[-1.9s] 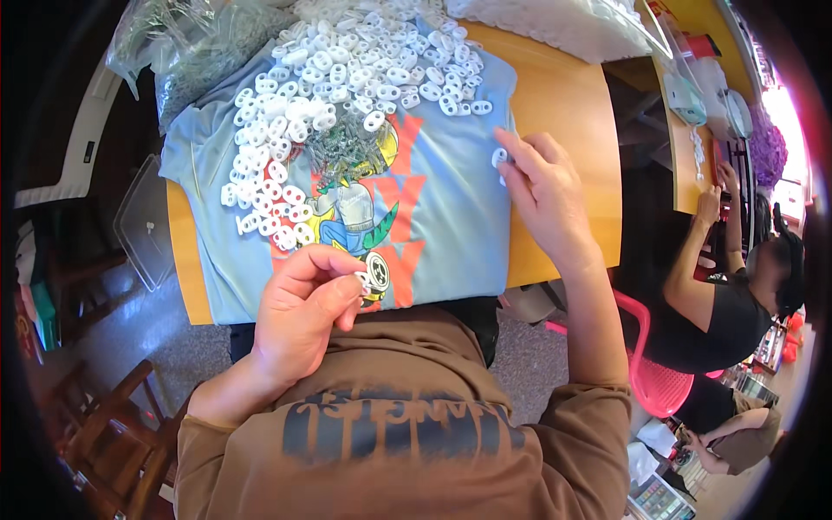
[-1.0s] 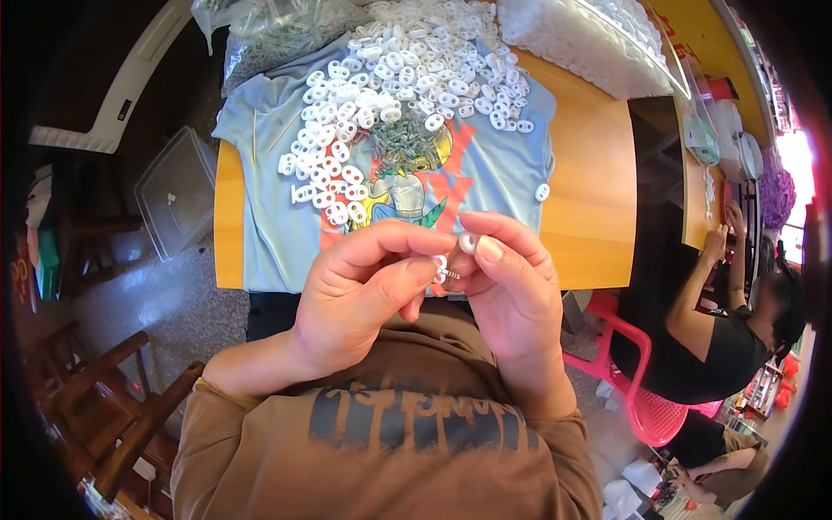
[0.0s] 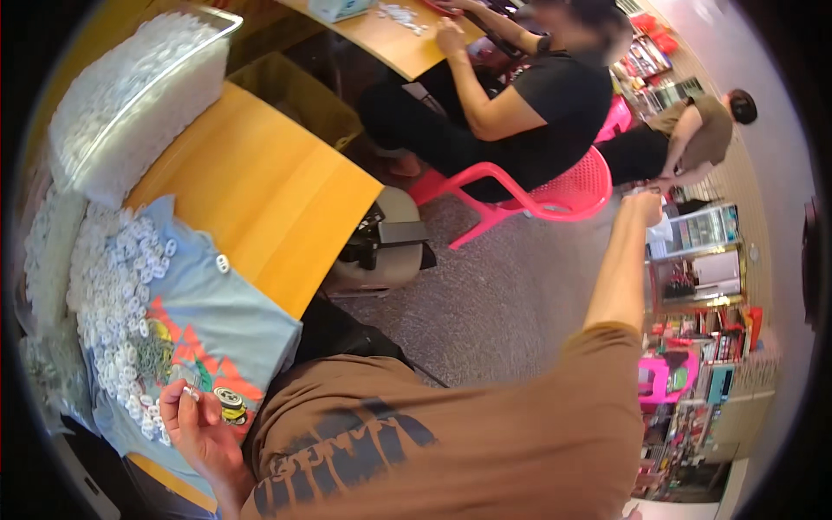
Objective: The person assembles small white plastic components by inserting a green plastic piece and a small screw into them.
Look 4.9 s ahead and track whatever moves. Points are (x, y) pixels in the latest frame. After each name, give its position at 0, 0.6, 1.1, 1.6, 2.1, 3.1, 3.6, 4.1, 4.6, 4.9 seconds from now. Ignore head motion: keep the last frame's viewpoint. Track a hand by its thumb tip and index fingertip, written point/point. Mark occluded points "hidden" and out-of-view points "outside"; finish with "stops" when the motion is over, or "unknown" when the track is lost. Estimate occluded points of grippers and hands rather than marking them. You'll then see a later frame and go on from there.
white two-hole plastic insert: (190, 391) (211, 404) (196, 400) (197, 399) (195, 400) (207, 397) (204, 409) (209, 410) (210, 420) (204, 412)
white oval cord-lock shell: hidden (212, 323) (205, 384) (208, 378) (203, 384) (196, 390) (198, 401) (203, 404) (206, 414) (206, 419)
small metal spring: hidden (223, 409) (198, 394) (198, 393) (197, 396) hidden hidden hidden hidden hidden
left hand: (184, 392)/(180, 380) (197, 414)/(188, 403) (190, 405)/(180, 389) (193, 405)/(182, 389) (195, 405)/(184, 390) (205, 410)/(185, 379) (207, 420)/(190, 393) (215, 420)/(198, 401) (219, 427)/(206, 421) (223, 423)/(204, 419)
right hand: (646, 180)/(647, 176) (225, 328)/(196, 306) (223, 402)/(187, 374) (222, 396)/(189, 368) (218, 392)/(181, 379) (212, 403)/(172, 379) (211, 414)/(174, 391) (215, 417)/(181, 392) (215, 421)/(188, 412) (216, 422)/(189, 415)

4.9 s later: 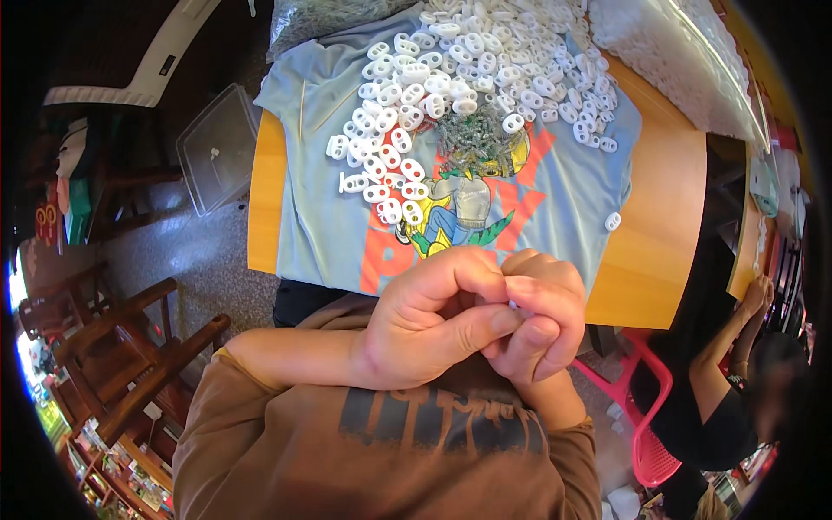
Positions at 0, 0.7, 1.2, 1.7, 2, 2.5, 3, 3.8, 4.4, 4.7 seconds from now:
white two-hole plastic insert: (519, 296) (506, 252) hidden hidden hidden hidden hidden hidden hidden hidden
white oval cord-lock shell: (515, 304) (508, 249) hidden hidden hidden hidden hidden hidden hidden hidden
white two-hole plastic insert: hidden hidden hidden hidden hidden hidden hidden hidden (563, 143) (569, 217)
small metal spring: hidden hidden hidden hidden hidden hidden (552, 197) (569, 222) (571, 220) (567, 228)
left hand: (501, 320)/(507, 297) (495, 246)/(501, 226) unknown
right hand: (534, 335)/(517, 278) (518, 277)/(540, 213) (553, 226)/(560, 201) (566, 235)/(572, 214) (567, 228)/(572, 208) (570, 227)/(576, 207) (563, 217)/(570, 198) (575, 226)/(568, 219) (577, 225)/(573, 215) (575, 232)/(569, 223)

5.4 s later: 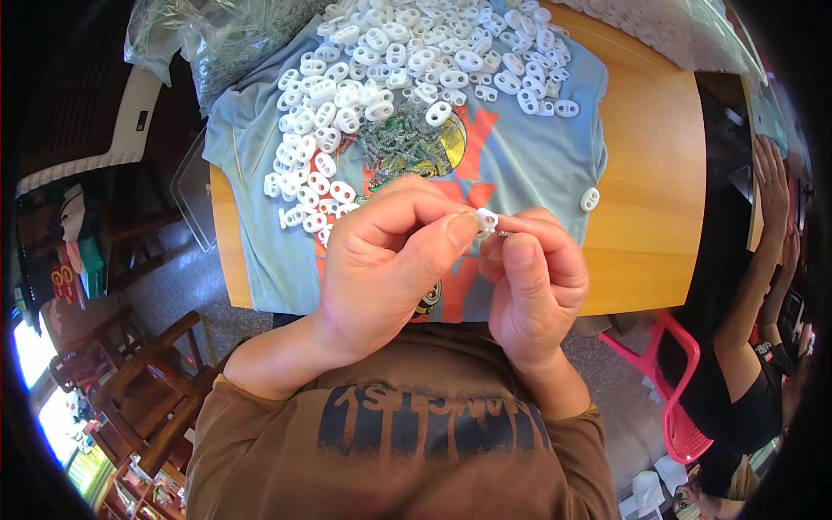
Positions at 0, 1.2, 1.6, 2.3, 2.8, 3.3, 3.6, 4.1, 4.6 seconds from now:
white oval cord-lock shell: (438, 113) (438, 113) (438, 113) (438, 113) (438, 119) (468, 198) (451, 233) (445, 232) (431, 233)
white two-hole plastic insert: (485, 222) (479, 233) (478, 236) (395, 213) (351, 221) (369, 220) (409, 239) (404, 237) (394, 233)
small metal spring: (502, 234) (488, 242) (463, 234) (414, 220) (369, 224) (389, 227) (430, 244) (423, 240) (412, 237)
left hand: (466, 225)/(474, 227) (463, 242)/(465, 236) (452, 246)/(461, 241) (385, 225)/(396, 221) (336, 229)/(348, 224) (354, 231)/(365, 227) (390, 246)/(398, 247) (388, 243)/(394, 243) (372, 228)/(396, 242)
right hand: (511, 244)/(498, 222) (487, 243)/(488, 222) (488, 246)/(490, 236) (484, 156)/(484, 133) (453, 118)/(445, 104) (483, 197)/(460, 153) (474, 232)/(443, 188) (465, 236)/(431, 184) (443, 249)/(433, 201)

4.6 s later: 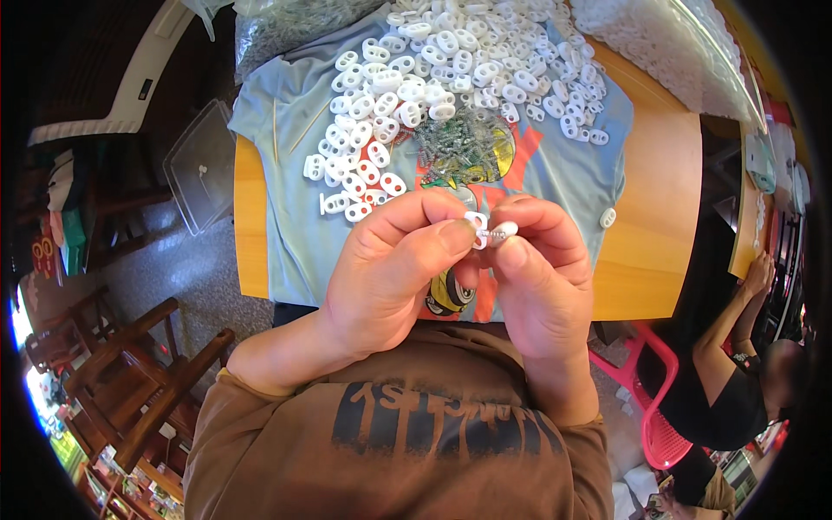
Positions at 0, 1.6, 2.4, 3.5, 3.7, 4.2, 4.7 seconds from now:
white oval cord-lock shell: (503, 233) (510, 240) (505, 252) (502, 257) (497, 259) (505, 254) (504, 257)
white two-hole plastic insert: (476, 229) (478, 235) (475, 241) (471, 248) (475, 250) (484, 254) (487, 259)
small metal spring: (494, 234) (488, 244) (485, 251) hidden hidden hidden hidden
left hand: (458, 221)/(474, 237) (467, 236)/(466, 244) (460, 245)/(464, 246) (468, 258)/(465, 258) (472, 259)/(469, 259) (469, 254)/(470, 259) (476, 260)/(472, 270)
right hand: (515, 248)/(506, 204) (503, 262)/(513, 236) (502, 265)/(511, 240) (501, 270)/(509, 236) (495, 270)/(503, 235) (505, 267)/(509, 228) (505, 268)/(509, 233)

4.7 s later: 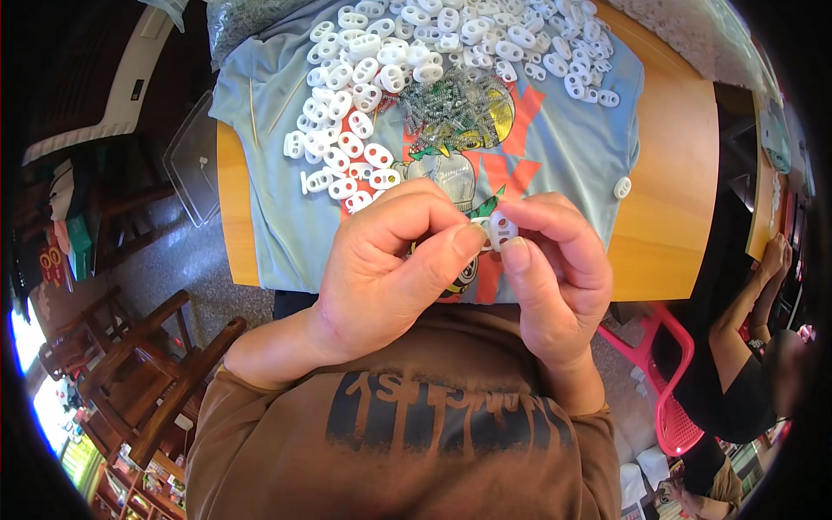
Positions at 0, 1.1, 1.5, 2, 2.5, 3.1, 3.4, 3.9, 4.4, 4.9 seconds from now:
white oval cord-lock shell: (502, 230) (506, 242) (503, 250) (507, 251) (467, 248) (513, 250) (512, 261) (499, 262) (506, 264) (490, 262)
white two-hole plastic insert: (482, 233) (495, 256) (493, 266) (498, 267) (460, 263) (509, 268) (508, 278) stops
left hand: (469, 235)/(467, 246) (469, 265)/(490, 272) (471, 267)/(473, 224) (480, 278)/(493, 211) (443, 256)/(446, 209) (489, 278)/(498, 225) (483, 282)/(488, 243) (479, 279)/(478, 249) (478, 282)/(487, 240) (476, 281)/(476, 248)
right hand: (504, 243)/(506, 202) (488, 273)/(508, 200) (490, 279)/(501, 209) (498, 278)/(509, 210) (486, 278)/(485, 208) (508, 279)/(516, 209) (506, 284)/(506, 225) (495, 271)/(497, 225) (498, 283)/(511, 206) (492, 276)/(490, 227)

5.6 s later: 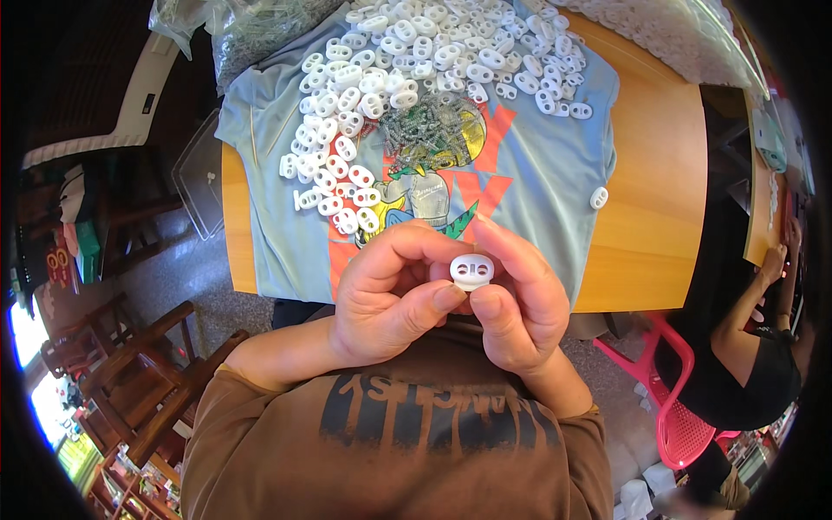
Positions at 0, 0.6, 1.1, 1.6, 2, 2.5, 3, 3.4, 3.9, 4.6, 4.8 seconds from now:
white oval cord-lock shell: (472, 269) (463, 270) (466, 288) (466, 367) (459, 424) (454, 428) (470, 419) (465, 421) (468, 392) outside hidden
white two-hole plastic insert: (471, 283) (458, 281) (461, 300) (464, 381) (456, 430) (463, 427) (469, 424) (465, 426) (467, 397) outside hidden
left hand: (449, 293)/(461, 251) (446, 289)/(454, 255) (445, 308)/(455, 274) (440, 383)/(453, 347) (435, 426)/(449, 415) (435, 423)/(443, 427) (445, 429)/(451, 422) (443, 428)/(449, 423) (445, 386)/(439, 395) outside unknown
right hand: (467, 289)/(479, 220) (468, 288)/(466, 250) (465, 308)/(470, 266) (454, 390)/(471, 347) (457, 421)/(461, 426) (454, 419)/(467, 416) (471, 428)/(471, 420) (472, 432)/(471, 426) (471, 404)/(471, 401) (514, 315)/(506, 310) (527, 297)/(519, 294)

